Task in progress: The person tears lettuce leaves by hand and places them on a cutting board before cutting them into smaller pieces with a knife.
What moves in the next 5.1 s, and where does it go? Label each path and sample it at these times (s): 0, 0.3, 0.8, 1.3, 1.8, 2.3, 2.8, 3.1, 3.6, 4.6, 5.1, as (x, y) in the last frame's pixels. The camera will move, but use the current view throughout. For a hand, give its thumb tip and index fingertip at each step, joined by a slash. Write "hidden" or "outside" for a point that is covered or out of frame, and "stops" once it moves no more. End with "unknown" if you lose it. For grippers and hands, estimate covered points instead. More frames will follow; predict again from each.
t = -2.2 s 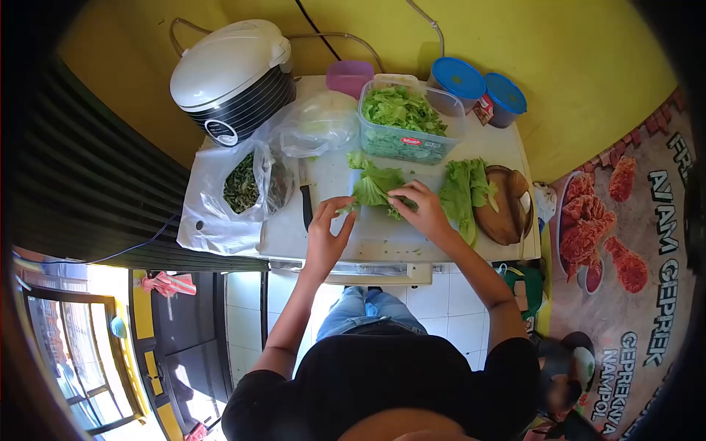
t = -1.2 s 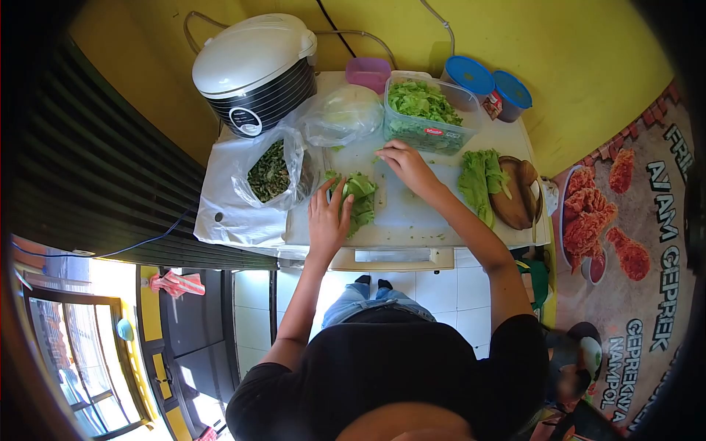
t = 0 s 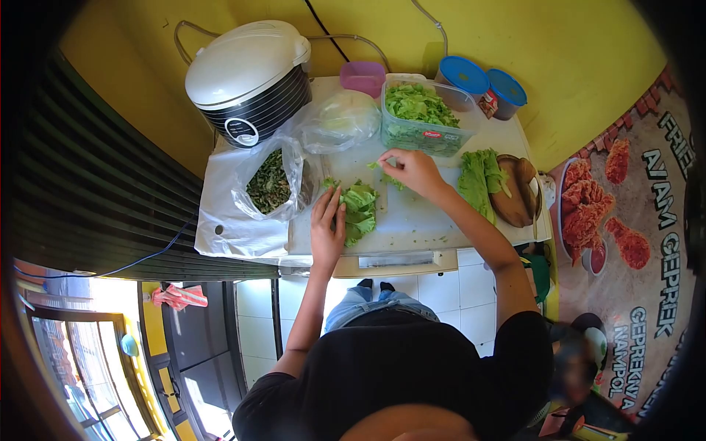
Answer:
black-handled kitchen knife: (332, 186) (332, 186) (332, 186) (332, 186) (332, 186) (332, 186) (332, 186) (332, 186) (332, 186) (347, 177) (437, 172)
large ruffled lettuce leaf: (357, 209) (358, 204) (353, 198) (354, 198) (352, 201) (348, 199) (348, 196) (354, 193) (345, 200) (345, 209) (357, 189)
small pale lettuce pieces: (390, 179) (400, 178) (400, 187) (400, 187) (400, 187) (400, 187) (395, 186) (406, 193) hidden hidden (409, 190)
left hand: (343, 207)/(339, 188) (340, 201)/(338, 182) (388, 235)/(389, 216) (383, 236)/(376, 219) (377, 238)/(369, 220) (377, 239)/(370, 221) (378, 236)/(375, 218) (382, 223)/(382, 207) (329, 215)/(325, 212) (323, 218)/(321, 216) (352, 218)/(355, 209)
right hand: (383, 167)/(383, 163) (420, 182)/(421, 179) (427, 210)/(434, 168) (422, 209)/(433, 168) (419, 168)/(422, 166) (400, 180)/(403, 174) (384, 180)/(380, 165) (401, 180)/(399, 163) (344, 196)/(354, 191) (344, 173)/(344, 189) (443, 187)/(441, 194)

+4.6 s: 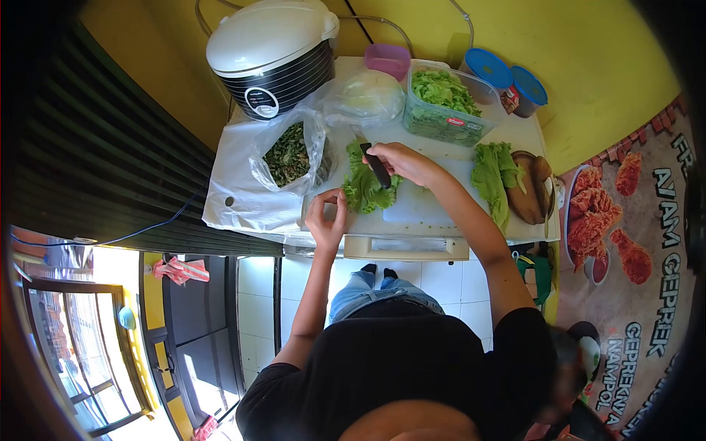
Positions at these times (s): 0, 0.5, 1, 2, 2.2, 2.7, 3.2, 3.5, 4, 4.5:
black-handled kitchen knife: (370, 154) (457, 159) (445, 159) (469, 170) (463, 166) (460, 162) (478, 156) (474, 158) (486, 159) (495, 166)
large ruffled lettuce leaf: (367, 185) (375, 167) (364, 172) stops
small pale lettuce pieces: hidden (430, 174) (430, 174) (430, 174) (455, 176) (459, 175) (480, 180) stops
left hand: (340, 196)/(338, 193) (369, 198)/(373, 189) (408, 194)/(413, 184) (411, 189)/(420, 176) (409, 181)/(414, 164) (426, 180)/(435, 167) (432, 223)/(417, 163) (425, 222)/(405, 160) (429, 196)/(426, 158) (452, 197)/(457, 174)
right hand: (366, 150)/(364, 168) (463, 175)/(459, 182) (443, 177)/(448, 172) (466, 187)/(470, 184) (460, 183)/(464, 177) (456, 186)/(462, 180) (474, 177)/(479, 174) (467, 179)/(473, 176) (477, 177)/(483, 175) (486, 185)/(491, 183)

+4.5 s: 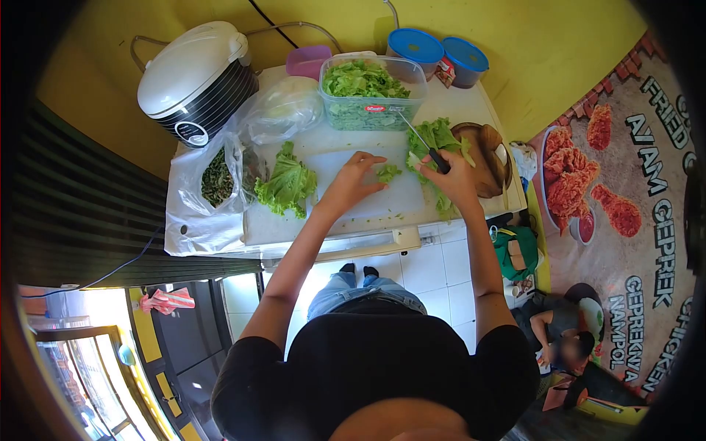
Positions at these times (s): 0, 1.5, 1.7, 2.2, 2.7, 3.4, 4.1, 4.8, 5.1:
black-handled kitchen knife: (426, 144) (361, 157) (360, 156) (383, 151) (359, 165) (366, 179) (370, 193) (363, 191) (362, 191)
small pale lettuce pieces: (387, 173) (330, 179) (333, 182) (332, 186) (337, 181) stops
left hand: (385, 187)/(386, 162) (337, 193)/(331, 191) (332, 197)/(330, 194) (331, 200)/(328, 197) (334, 196)/(336, 188) (349, 213)/(345, 185) (343, 216)/(343, 190) stops
right hand: (419, 167)/(427, 164) (348, 169)/(367, 179) (351, 168)/(368, 178) (373, 167)/(390, 171) (350, 183)/(362, 187) (367, 193)/(364, 173) (377, 209)/(366, 188) stops

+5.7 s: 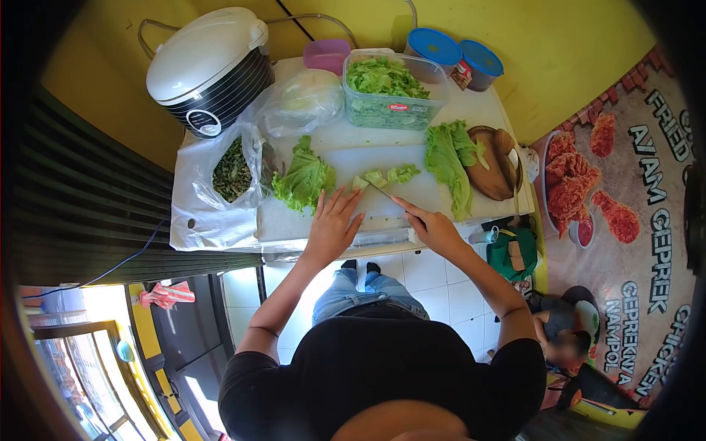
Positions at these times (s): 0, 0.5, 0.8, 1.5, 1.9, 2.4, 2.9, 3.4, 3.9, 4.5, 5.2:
black-handled kitchen knife: (394, 200) (415, 199) (422, 200) (397, 206) (390, 204) (394, 207) (407, 193) (385, 197) (391, 191) (392, 165) (389, 156)
large ruffled lettuce leaf: (303, 178) (303, 178) (303, 178) (303, 178) (303, 178) (303, 178) (303, 178) (303, 178) (303, 178) (312, 179) (310, 148)
small pale lettuce pieces: (374, 180) (396, 174) (392, 175) (373, 189) (371, 187) (371, 186) (388, 183) (382, 174) stops
left hand: (362, 216)/(361, 192) (374, 186)/(381, 167) (375, 185)/(385, 167) (370, 218)/(372, 193) (372, 220)/(369, 198) (368, 220)/(371, 200) (382, 205)/(382, 182) (356, 210)/(353, 189) (351, 215)/(355, 202) (299, 151)/(301, 133) (292, 131)/(292, 105)
right hand: (407, 218)/(395, 196) (422, 217)/(414, 193) (425, 217)/(417, 196) (406, 224)/(399, 198) (401, 228)/(394, 200) (406, 231)/(397, 204) (415, 213)/(410, 184) (396, 214)/(386, 189) (401, 211)/(392, 185) (399, 181)/(393, 154) (395, 171)/(390, 145)

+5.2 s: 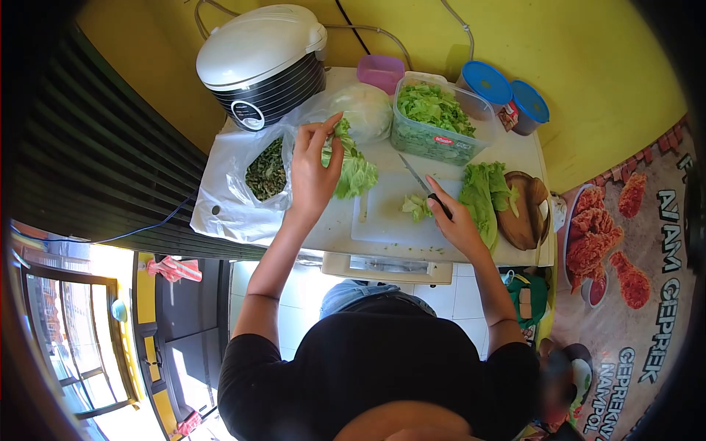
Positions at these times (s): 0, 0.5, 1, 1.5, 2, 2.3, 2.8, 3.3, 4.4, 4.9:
black-handled kitchen knife: (426, 187) (424, 191) (377, 183) (391, 174) (397, 177) (396, 172) (422, 186) (384, 211) (368, 202) (384, 220)
large ruffled lettuce leaf: (351, 165) (357, 187) (360, 199) (377, 204) (370, 203) (370, 190) stops
left hand: (337, 145)/(341, 119) (353, 245)/(362, 232) (355, 210)/(350, 187) (356, 209)/(355, 200) (332, 220)/(337, 210) (379, 222)/(384, 206) (365, 233)/(371, 221) (368, 228)/(367, 208) stops
right hand: (429, 204)/(428, 177) (426, 208)/(422, 194) (375, 197)/(382, 186) (386, 192)/(395, 209) (391, 192)/(404, 197) (389, 190)/(399, 189) (411, 200)/(421, 184) (391, 230)/(386, 204) (377, 225)/(371, 196) (396, 250)/(390, 223)

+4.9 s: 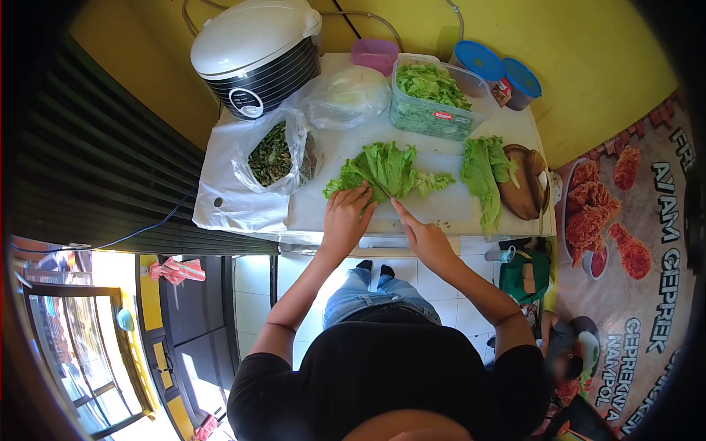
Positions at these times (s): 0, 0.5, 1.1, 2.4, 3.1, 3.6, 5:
black-handled kitchen knife: (390, 197) (405, 214) (392, 188) (392, 186) (431, 177) (430, 193) (396, 185)
large ruffled lettuce leaf: (375, 171) (375, 172) (376, 171) (389, 161) (393, 169) (382, 169) (379, 175)
left hand: (372, 206)/(370, 191) (369, 212)/(366, 198) (376, 216)/(374, 204) (348, 200)/(350, 181) (386, 197)/(386, 179) (380, 197)/(378, 180) (382, 191)/(376, 165)
right hand: (404, 226)/(396, 200) (418, 237)/(408, 210) (399, 210)/(394, 182) (403, 202)/(392, 177) (436, 190)/(433, 173) (434, 213)/(431, 188) (403, 209)/(399, 182)

